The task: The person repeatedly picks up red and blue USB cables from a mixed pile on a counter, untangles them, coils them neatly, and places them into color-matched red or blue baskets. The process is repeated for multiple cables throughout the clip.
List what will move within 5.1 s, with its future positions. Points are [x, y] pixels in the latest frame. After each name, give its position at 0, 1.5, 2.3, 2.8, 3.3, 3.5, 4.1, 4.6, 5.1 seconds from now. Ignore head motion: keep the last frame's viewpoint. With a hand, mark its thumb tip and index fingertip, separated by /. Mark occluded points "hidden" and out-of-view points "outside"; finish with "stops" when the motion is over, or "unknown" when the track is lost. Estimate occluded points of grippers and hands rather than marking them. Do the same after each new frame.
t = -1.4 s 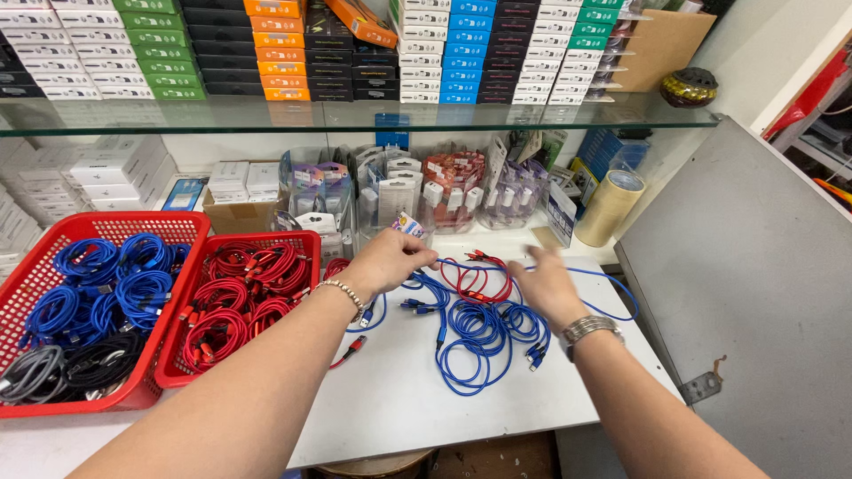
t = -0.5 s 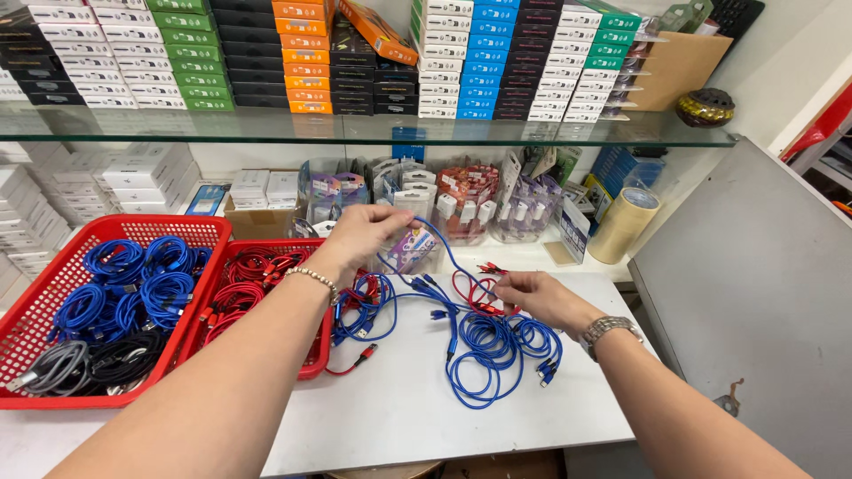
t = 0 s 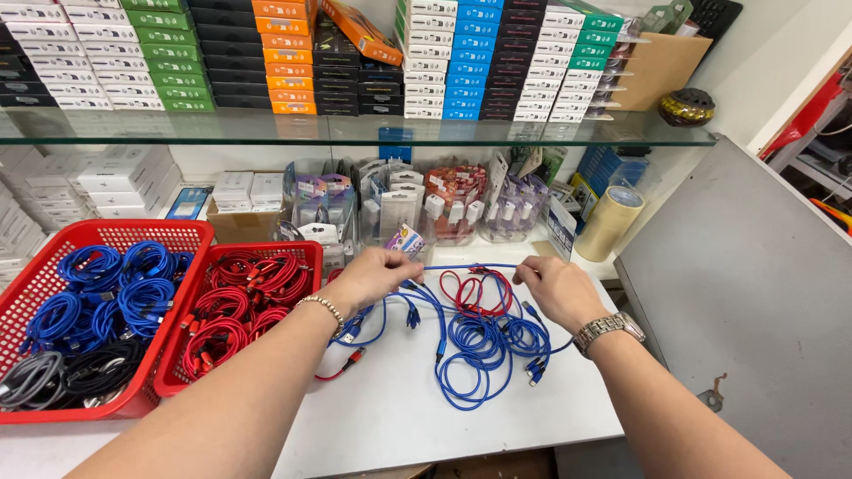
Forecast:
blue braided multi-head USB cable: [479, 265] [473, 204] [430, 194] [413, 214] [402, 266] [448, 259] [447, 226] [381, 238] [465, 255]
left hand: [423, 269]/[422, 281] [422, 226]/[428, 248] [374, 161]/[389, 172] [389, 160]/[406, 153] [389, 240]/[399, 240] [422, 279]/[428, 285] [442, 179]/[461, 187] [363, 176]/[366, 175] [436, 277]/[425, 297]
right hand: [516, 273]/[515, 281] [498, 210]/[493, 220] [485, 239]/[474, 246] [432, 326]/[434, 332] [425, 348]/[419, 364] [473, 256]/[460, 266] [444, 290]/[429, 306] [420, 299]/[404, 303] [511, 227]/[507, 236]

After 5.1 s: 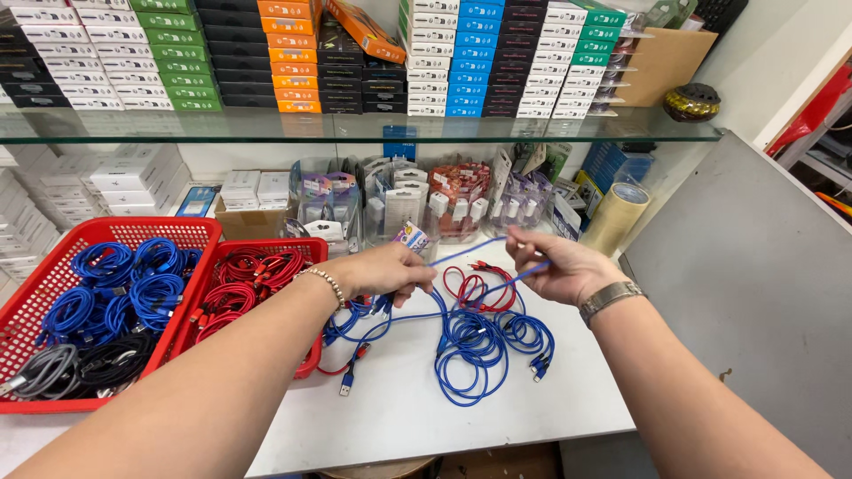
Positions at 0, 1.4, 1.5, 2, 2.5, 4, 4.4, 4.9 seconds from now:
blue braided multi-head USB cable: [466, 250] [428, 253] [429, 259] [436, 260] [409, 243] [410, 232] [423, 265] [423, 253]
left hand: [436, 271]/[426, 292] [282, 215]/[295, 200] [277, 217]/[300, 201] [445, 215]/[455, 233] [413, 203]/[422, 222] [427, 236]/[421, 256] [415, 278]/[394, 290] [366, 276]/[350, 295]
right hand: [511, 222]/[507, 231] [575, 295]/[591, 306] [602, 315]/[616, 318] [444, 264]/[435, 265] [464, 231]/[460, 242] [438, 305]/[429, 322] [487, 290]/[482, 300] [562, 260]/[566, 262]

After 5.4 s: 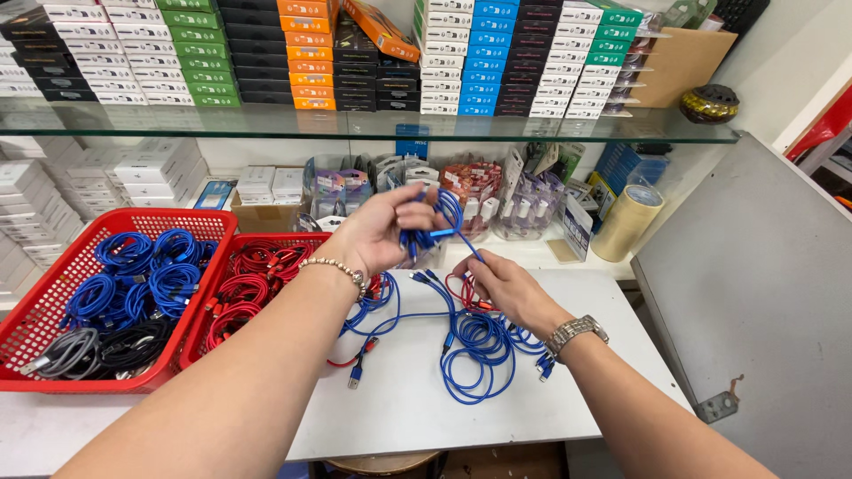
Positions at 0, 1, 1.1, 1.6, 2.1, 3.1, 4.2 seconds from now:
blue braided multi-head USB cable: [434, 224] [441, 190] [430, 189] [422, 255] [441, 246] [460, 243] [274, 257]
left hand: [421, 181]/[431, 190] [425, 153]/[441, 167] [420, 154]/[439, 165] [441, 225]/[440, 255] [456, 210]/[455, 220] [449, 246]/[453, 259] [256, 255]/[248, 257]
right hand: [466, 267]/[456, 276] [479, 247]/[466, 251] [443, 270]/[428, 277] [446, 239]/[448, 246] [469, 222]/[452, 231] [470, 233]/[470, 224] [294, 253]/[290, 262]

